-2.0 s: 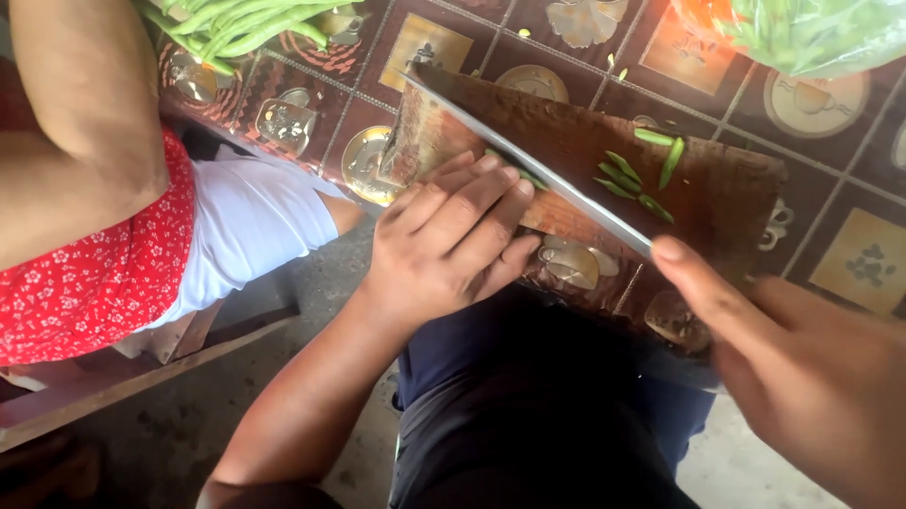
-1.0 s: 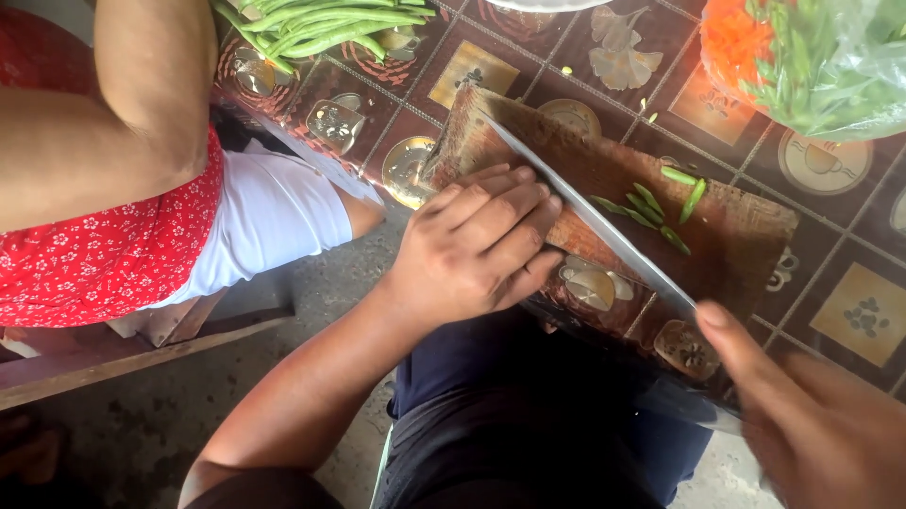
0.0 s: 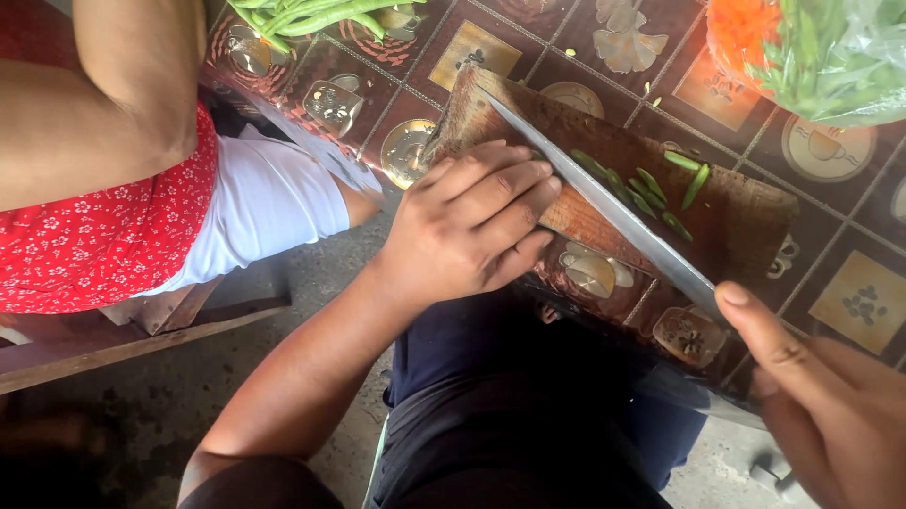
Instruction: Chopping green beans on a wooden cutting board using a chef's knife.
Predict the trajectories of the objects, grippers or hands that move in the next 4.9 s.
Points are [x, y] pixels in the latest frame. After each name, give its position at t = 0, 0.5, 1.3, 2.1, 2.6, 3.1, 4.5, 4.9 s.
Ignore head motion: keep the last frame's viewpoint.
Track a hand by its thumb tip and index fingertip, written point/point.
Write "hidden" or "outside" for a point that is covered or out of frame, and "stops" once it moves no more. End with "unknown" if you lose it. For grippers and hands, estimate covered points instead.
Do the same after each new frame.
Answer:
chef's knife: [648, 243] [648, 245] [578, 170] [750, 184] [858, 194] [825, 215] outside outside
handful of chopped green bean pieces: [648, 188] [648, 188] [648, 188] [648, 188] [648, 188] [648, 188] [616, 287] [740, 224]
left hand: [543, 227]/[550, 183] [548, 226]/[539, 159] [552, 222]/[543, 160] [545, 174]/[566, 156] [658, 174]/[688, 163] [628, 163]/[667, 144] [617, 237]/[684, 292] [785, 186]/[871, 195]
right hand: [765, 380]/[742, 298] [771, 384]/[746, 301] [687, 327]/[658, 231] unknown

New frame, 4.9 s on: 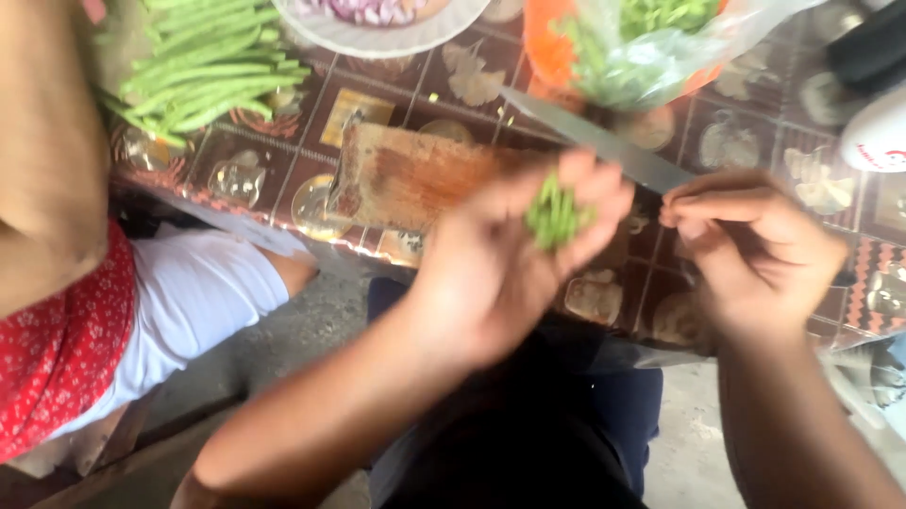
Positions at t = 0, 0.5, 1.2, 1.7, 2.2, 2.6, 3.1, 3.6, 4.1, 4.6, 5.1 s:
chef's knife: [651, 170] [651, 170] [651, 170] [651, 170] [651, 170] [670, 189] [650, 183] [534, 270] [461, 305] [713, 157] [629, 222]
single long green bean: hidden hidden hidden hidden hidden [492, 203] [443, 184] [443, 184] [443, 184] [443, 184] [459, 204]
right hand: [688, 214]/[689, 208] [656, 237]/[648, 226] [641, 233]/[634, 219] [626, 234]/[622, 231] [669, 220]/[666, 217] [750, 256]/[768, 228] [723, 256]/[758, 227] [630, 286]/[628, 269] [563, 321]/[535, 297] [766, 323]/[763, 288] [719, 348]/[721, 282]

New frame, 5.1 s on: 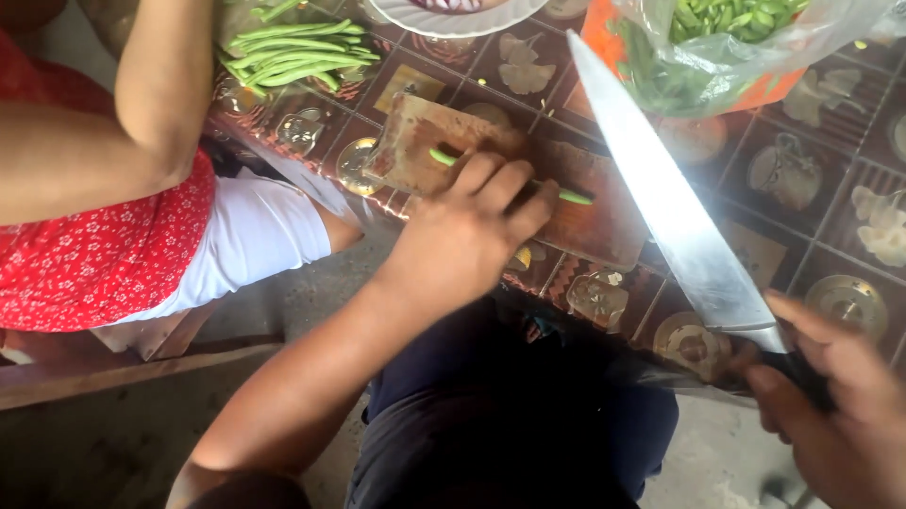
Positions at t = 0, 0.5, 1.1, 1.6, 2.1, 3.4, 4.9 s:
chef's knife: [687, 233] [634, 256] [620, 268] [623, 277] [589, 237] [600, 247] hidden
single long green bean: [510, 177] [495, 184] [491, 180] [487, 176] [490, 178] [493, 172] [498, 173]
left hand: [515, 229]/[547, 191] [512, 253]/[550, 194] [518, 252]/[545, 194] [519, 246]/[545, 187] stops
right hand: [757, 381]/[776, 313] [730, 360]/[720, 288] [730, 375]/[709, 306] [735, 386]/[709, 324] [711, 341]/[676, 261] [715, 359]/[680, 283] unknown

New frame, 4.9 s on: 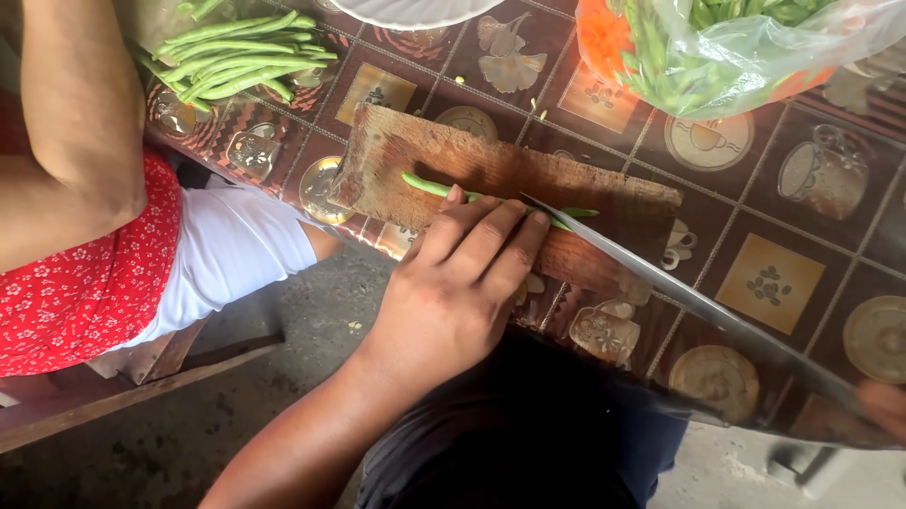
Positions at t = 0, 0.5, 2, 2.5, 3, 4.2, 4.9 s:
chef's knife: hidden [654, 269] [673, 272] [663, 290] [665, 294] [665, 271] [647, 278]
single long green bean: [484, 199] [479, 199] [470, 199] [455, 194] [449, 193] [460, 197] [448, 190]
left hand: [510, 281]/[540, 214] [508, 281]/[537, 213] [500, 278]/[525, 211] [496, 277]/[519, 211] [492, 279]/[519, 212] [497, 270]/[516, 217] [500, 260]/[508, 215]

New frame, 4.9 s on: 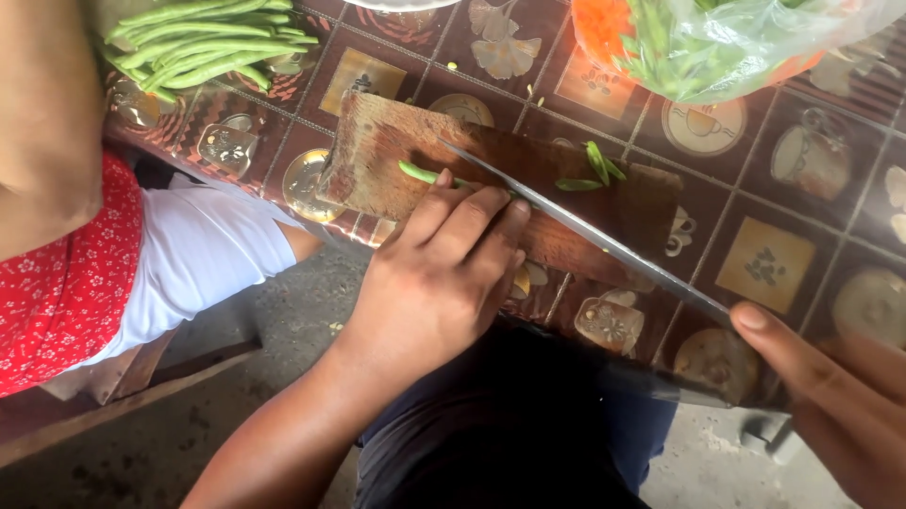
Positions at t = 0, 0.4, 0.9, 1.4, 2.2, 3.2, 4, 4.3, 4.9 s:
chef's knife: [644, 267] [542, 202] [669, 256] [641, 265] [583, 227] [637, 255] [635, 283] [638, 282] [643, 256]
single long green bean: [459, 182] [456, 181] [471, 189] [463, 188] [440, 188] [431, 183] [441, 175] [436, 171] [444, 174]
left hand: [514, 255]/[524, 208] [517, 254]/[526, 201] [524, 260]/[524, 207] [524, 260]/[517, 210] [520, 266]/[513, 214] [518, 262]/[507, 213] [517, 248]/[501, 203] stops
right hand: [797, 385]/[759, 320] [693, 341]/[644, 246] [760, 364]/[749, 337] [777, 391]/[756, 323] [730, 359]/[680, 272] [777, 382]/[749, 311] [772, 398]/[748, 344] [771, 389]/[734, 333] [778, 359]/[748, 296]

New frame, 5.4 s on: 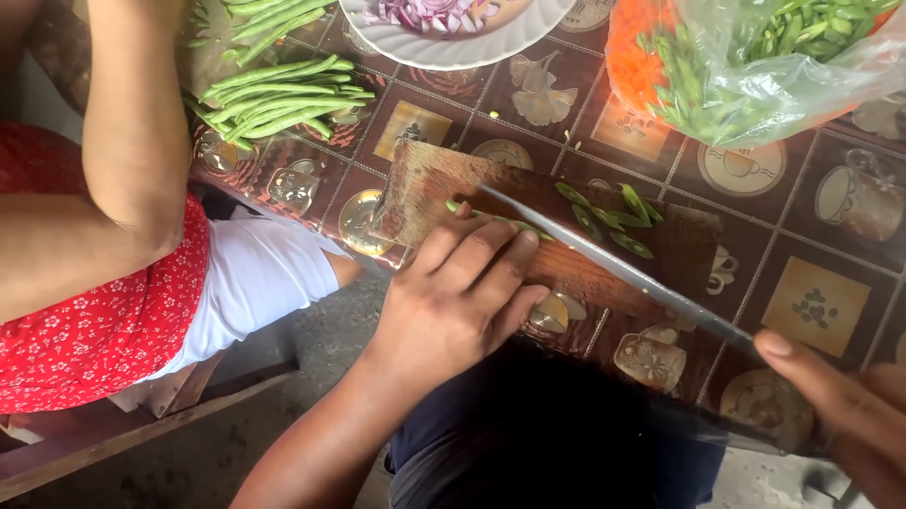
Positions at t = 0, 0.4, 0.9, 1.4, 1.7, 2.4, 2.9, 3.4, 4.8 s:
chef's knife: [668, 297] [665, 304] [560, 242] [634, 285] [573, 247] [621, 278] [628, 288] [551, 240] [509, 218]
single long green bean: [493, 219] [482, 216] [458, 209] [457, 210] [454, 212] hidden hidden hidden hidden
left hand: [537, 285]/[531, 238] [536, 286]/[525, 239] [533, 284]/[521, 239] [536, 288]/[522, 242] [528, 287]/[518, 249] [522, 289]/[517, 246] [520, 279]/[509, 238] [521, 278]/[512, 237] [518, 279]/[501, 235]
right hand: [804, 418]/[782, 345] [803, 434]/[782, 352] [705, 380]/[638, 289] [754, 430]/[737, 336] [717, 400]/[654, 293] [775, 417]/[717, 334] [760, 411]/[714, 331] [697, 377]/[632, 284] [662, 368]/[594, 266]

